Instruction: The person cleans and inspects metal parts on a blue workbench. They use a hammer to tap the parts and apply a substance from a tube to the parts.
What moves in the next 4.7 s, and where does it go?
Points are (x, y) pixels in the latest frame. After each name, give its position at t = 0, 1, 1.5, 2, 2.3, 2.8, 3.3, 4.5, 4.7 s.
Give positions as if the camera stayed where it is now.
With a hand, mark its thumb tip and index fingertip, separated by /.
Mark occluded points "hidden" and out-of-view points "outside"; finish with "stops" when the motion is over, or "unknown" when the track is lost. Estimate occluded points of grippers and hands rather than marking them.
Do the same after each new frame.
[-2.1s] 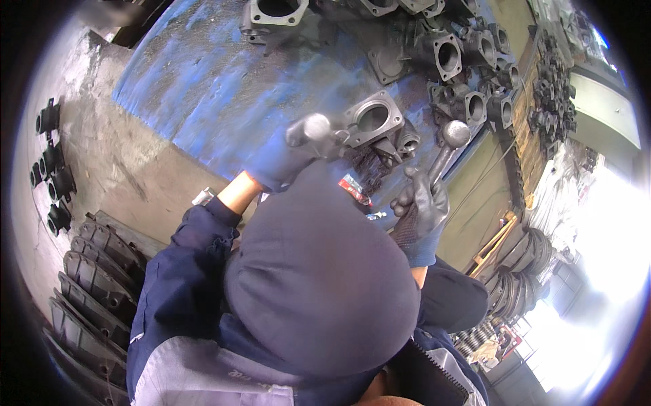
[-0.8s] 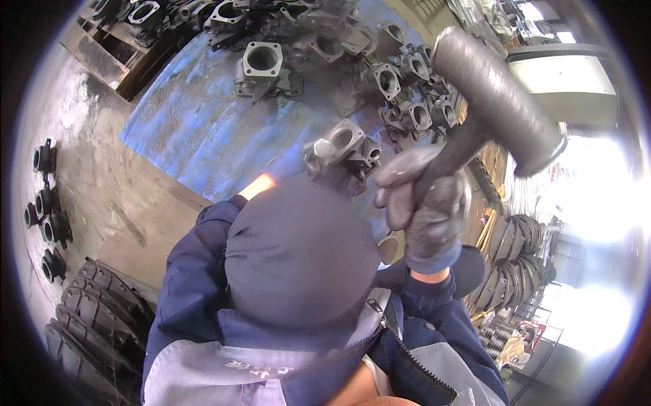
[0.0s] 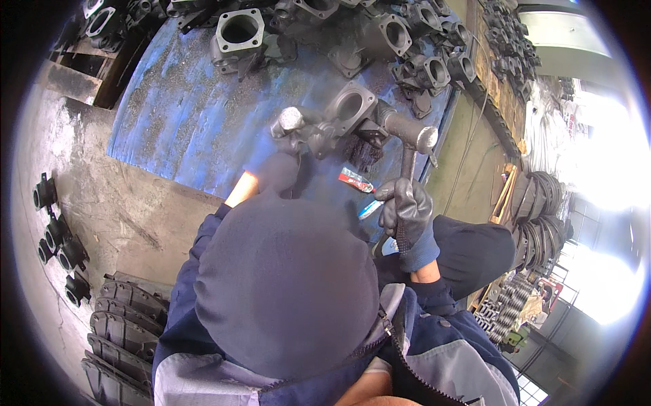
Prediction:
steel hammer: (409, 154) (579, 206) (415, 157) (372, 175) (378, 168) (361, 178) stops
long steel punch: (291, 121) (320, 128) (279, 114) (239, 136) (207, 169) (211, 138) stops
gray flanged metal casting: (348, 117) (348, 117) (348, 117) (348, 117) (348, 117) (363, 120) (348, 101) (312, 84) (303, 85)
left hand: (300, 128)/(305, 118) (322, 146)/(330, 136) (303, 131)/(313, 116) (264, 136)/(261, 120) (262, 130)/(254, 112) (354, 122)/(339, 105) (318, 107)/(311, 88) (278, 117)/(265, 86) (275, 69)/(258, 80)
right hand: (401, 184)/(386, 192) (412, 192)/(390, 178) (400, 191)/(386, 194) (360, 196)/(360, 201) (369, 175)/(363, 182) (392, 123)/(374, 124) (358, 106)/(356, 95) (324, 83)/(326, 86) (379, 101)/(380, 105)

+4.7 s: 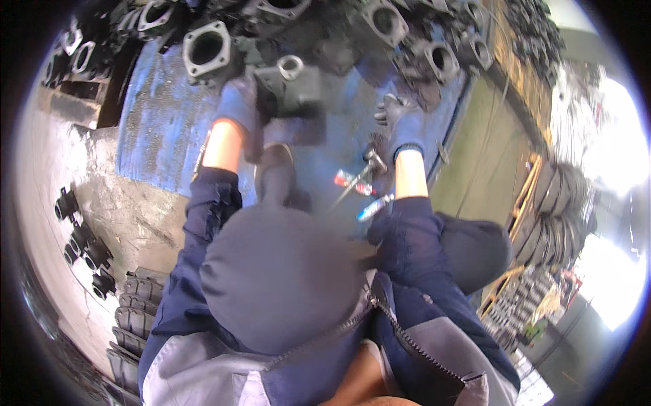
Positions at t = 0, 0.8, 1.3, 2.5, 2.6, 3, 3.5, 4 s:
steel hammer: (360, 177) (372, 168) (327, 105) (316, 95) (315, 94) (317, 97) (314, 17) (324, 30)
gray flanged metal casting: (288, 89) (294, 91) (298, 94) (303, 96) (304, 96) (307, 97) (301, 94) (301, 96)
left hand: (259, 75)/(247, 84) (260, 108)/(250, 73) (268, 85)/(262, 74) (270, 96)/(273, 86) (268, 98)/(270, 88) (281, 83)/(273, 80) (264, 101)/(268, 81) (272, 101)/(273, 88)
right hand: (378, 95)/(381, 99) (360, 167)/(367, 173) (349, 119)/(342, 123) (340, 116)/(335, 111) (339, 113)/(334, 110) (342, 110)/(337, 107) (350, 2)/outside (301, 47)/(296, 42)

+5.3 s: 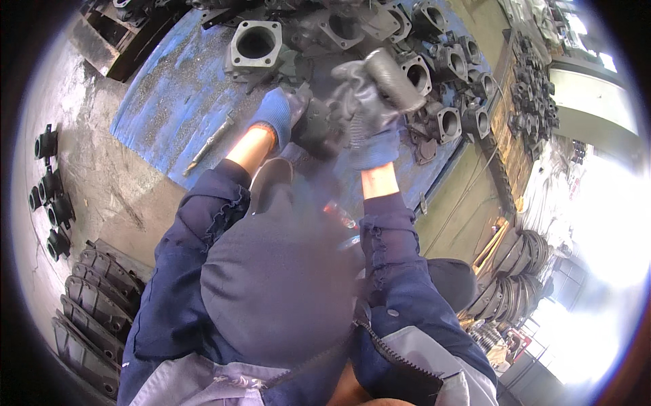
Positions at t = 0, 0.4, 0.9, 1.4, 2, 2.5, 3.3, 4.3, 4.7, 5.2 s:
steel hammer: (384, 86) (388, 93) (385, 145) (368, 182) stops
gray flanged metal casting: (317, 124) (317, 120) (317, 121) (314, 131) (258, 12) outside stops
gray flanged metal casting: (415, 75) (415, 75) (415, 75) (415, 75) (415, 75) (415, 75) (400, 80) (366, 136) (332, 137) (322, 116)
left hand: (298, 102)/(292, 103) (291, 109)/(294, 102) (283, 115)/(294, 85) (278, 147)/(293, 105) (214, 59)/(201, 45) (234, 50)/(214, 24) (267, 87)/(267, 61) (364, 100)/(355, 93) (310, 106)/(304, 112) (269, 109)/(258, 119)
right hand: (345, 93)/(342, 84) (349, 101)/(347, 92) (366, 147)/(370, 142) (330, 151)/(332, 144) (237, 19)/(246, 12) (324, 53)/(328, 62) (408, 80)/(379, 80) (339, 155)/(342, 142) (354, 147)/(345, 137) (333, 112)/(335, 109)

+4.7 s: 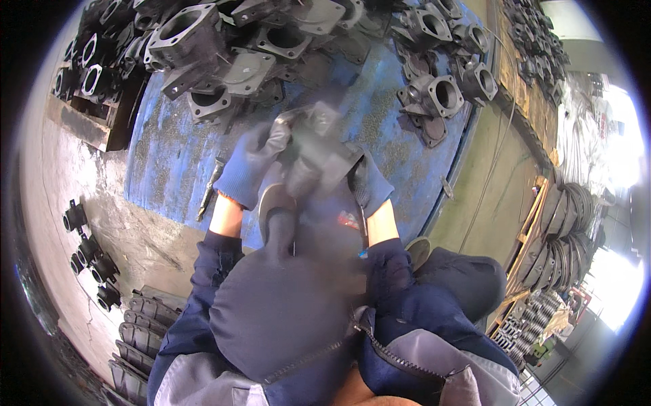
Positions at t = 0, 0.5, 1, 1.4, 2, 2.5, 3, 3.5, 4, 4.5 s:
gray flanged metal casting: (315, 152) (303, 132) (309, 131) (306, 148) (309, 161) (305, 164) (309, 168) (304, 170) (318, 172) (366, 172)
left hand: (282, 129)/(284, 134) (253, 140)/(251, 150) (271, 132)/(263, 135) (272, 137)/(266, 144) (262, 147)/(256, 146) (261, 164)/(268, 150) (261, 160)/(268, 145) (280, 147)/(276, 154) (283, 148)/(276, 145) (316, 159)/(320, 164)
right hand: (350, 151)/(340, 143) (314, 123)/(317, 119) (346, 155)/(346, 150) (346, 155)/(342, 158) (382, 135)/(378, 133) (342, 170)/(352, 171) (342, 184)/(347, 184) (330, 193)/(333, 197) (341, 182)/(341, 189) (416, 162)/(405, 173)

